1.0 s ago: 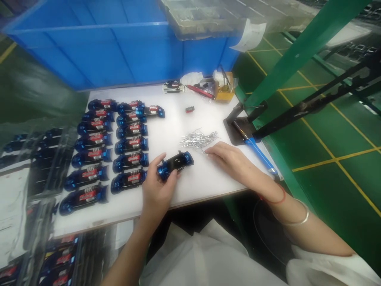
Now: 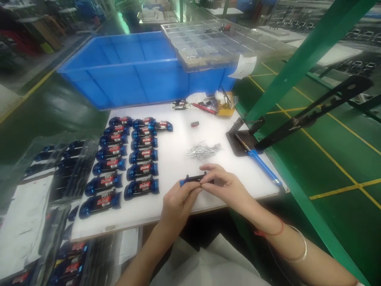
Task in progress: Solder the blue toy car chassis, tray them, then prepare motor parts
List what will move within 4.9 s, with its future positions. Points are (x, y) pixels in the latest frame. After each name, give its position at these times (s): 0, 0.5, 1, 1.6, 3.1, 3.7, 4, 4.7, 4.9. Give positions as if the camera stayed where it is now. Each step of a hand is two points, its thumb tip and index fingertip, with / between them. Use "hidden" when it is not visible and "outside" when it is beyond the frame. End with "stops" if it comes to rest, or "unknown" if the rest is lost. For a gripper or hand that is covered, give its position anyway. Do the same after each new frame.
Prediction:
blue and black toy car chassis: (193, 180) (200, 185) (202, 178) (199, 175) (201, 176) (201, 176) (201, 176) (199, 175) (198, 174)
thin silver trim strip: (209, 176) (205, 185) (208, 178) (201, 179) hidden hidden hidden hidden hidden
left hand: (197, 187)/(201, 187) (200, 187)/(203, 189) (197, 184)/(203, 172) (197, 182)/(196, 163) (197, 186)/(196, 166) (197, 186)/(196, 166) (198, 185)/(196, 166) (197, 184)/(194, 165) (197, 180)/(193, 164)
right hand: (201, 185)/(200, 185) (217, 187)/(208, 186) (224, 184)/(212, 182) (212, 184)/(202, 184) (210, 184)/(204, 185) (210, 184)/(205, 186) (210, 183)/(205, 185) (209, 182)/(202, 185) (207, 182)/(203, 181)

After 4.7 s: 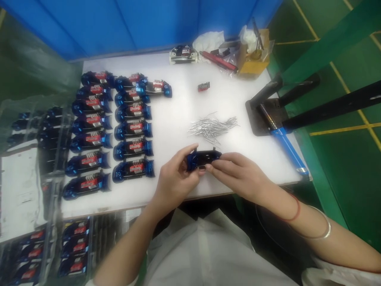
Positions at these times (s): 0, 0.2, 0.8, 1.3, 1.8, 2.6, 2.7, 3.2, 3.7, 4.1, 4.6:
blue and black toy car chassis: (203, 159) (201, 157) (216, 180) (216, 177) (207, 158) (205, 153) (204, 153) (205, 154) (205, 154) (204, 154) (228, 177)
blue-handled soldering iron: (278, 133) (278, 133) (278, 133) (278, 133) (281, 135) (270, 180) (267, 182) (260, 181) (258, 180) (269, 185) (256, 155)
left hand: (200, 170)/(197, 146) (200, 165)/(196, 144) (211, 183)/(221, 179) (216, 181)/(218, 179) (205, 157)/(203, 156) (204, 152)/(205, 152) (205, 152)/(205, 152) (205, 153)/(207, 153) (205, 153)/(207, 154) (205, 153)/(206, 153) (219, 183)/(230, 182)
right hand: (215, 168)/(206, 171) (212, 168)/(207, 167) (227, 175)/(225, 180) (227, 176)/(225, 177) (283, 148)/(284, 140) (282, 197)/(271, 180) (279, 198)/(267, 181) (269, 195)/(258, 180) (268, 196)/(258, 180) (282, 201)/(266, 184) (254, 168)/(248, 171)

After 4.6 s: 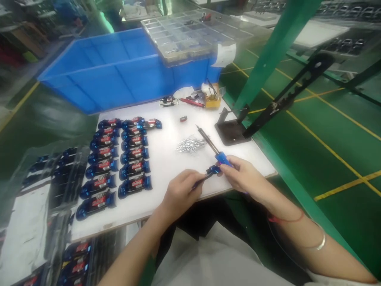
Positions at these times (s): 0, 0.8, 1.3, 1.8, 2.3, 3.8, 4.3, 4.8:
blue and black toy car chassis: (205, 176) (200, 172) (185, 166) (187, 169) (187, 170) (195, 178) (201, 180) (205, 180)
blue-handled soldering iron: (220, 157) (223, 155) (192, 121) (183, 115) (223, 155) (233, 165) (217, 175) (223, 175)
small red and black part: (183, 119) (183, 119) (183, 119) (199, 138) (219, 162) (225, 173) (208, 179) (212, 178)
left hand: (199, 181)/(207, 180) (201, 187)/(189, 162) (181, 172)/(178, 162) (183, 176)/(183, 165) (184, 177)/(184, 165) (193, 185)/(187, 170) (202, 185)/(198, 169) (207, 188)/(203, 171)
right hand: (217, 164)/(220, 171) (214, 168)/(214, 164) (195, 130)/(193, 130) (185, 124)/(185, 125) (218, 163)/(219, 161) (226, 173)/(227, 174) (212, 181)/(211, 180) (215, 180)/(216, 179)

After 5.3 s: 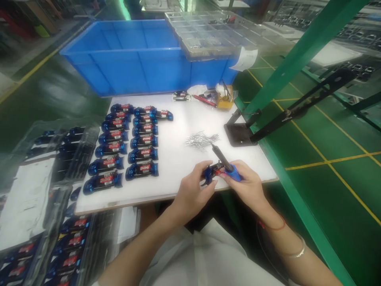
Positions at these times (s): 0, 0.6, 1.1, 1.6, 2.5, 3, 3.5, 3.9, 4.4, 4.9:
blue and black toy car chassis: (213, 172) (212, 171) (213, 173) (208, 182) (200, 163) (201, 165) (198, 164) (196, 155) stops
blue-handled soldering iron: (231, 169) (230, 169) (228, 162) (221, 168) (223, 156) (221, 151) (215, 147) (235, 163) (237, 186) (235, 186)
small red and black part: (218, 172) (219, 170) (218, 173) (213, 182) hidden hidden hidden hidden hidden hidden
left hand: (214, 182)/(213, 164) (215, 181)/(215, 164) (213, 189)/(209, 160) (208, 184)/(205, 176) (206, 164)/(204, 160) (202, 165)/(200, 157) (200, 165)/(195, 154) (195, 158)/(190, 149) stops
right hand: (220, 173)/(221, 173) (220, 173)/(220, 172) (218, 173)/(217, 173) (210, 181)/(211, 181) (212, 165)/(211, 164) (213, 162)/(211, 160) (211, 158)/(209, 157) (236, 170)/(231, 165) (241, 192)/(231, 184) (239, 192)/(231, 188)

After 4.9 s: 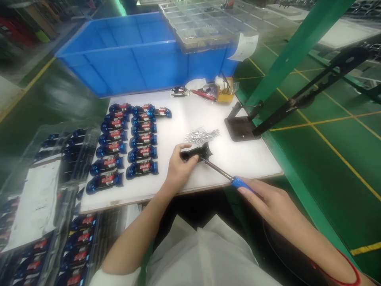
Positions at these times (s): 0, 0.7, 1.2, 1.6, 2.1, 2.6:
blue and black toy car chassis: (196, 153) (196, 152) (196, 152) (196, 152) (196, 153) (216, 170)
blue-handled soldering iron: (236, 183) (242, 182) (239, 180) (237, 179) (249, 174) (233, 154)
left hand: (196, 156)/(190, 147) (195, 155)/(189, 146) (195, 156)/(189, 146) (195, 156)/(189, 147) (196, 156)/(190, 147) (209, 177)/(216, 167)
right hand: (240, 188)/(232, 184) (246, 189)/(237, 186) (243, 186)/(233, 183) (242, 184)/(233, 187) (253, 180)/(246, 184) (230, 159)/(226, 161)

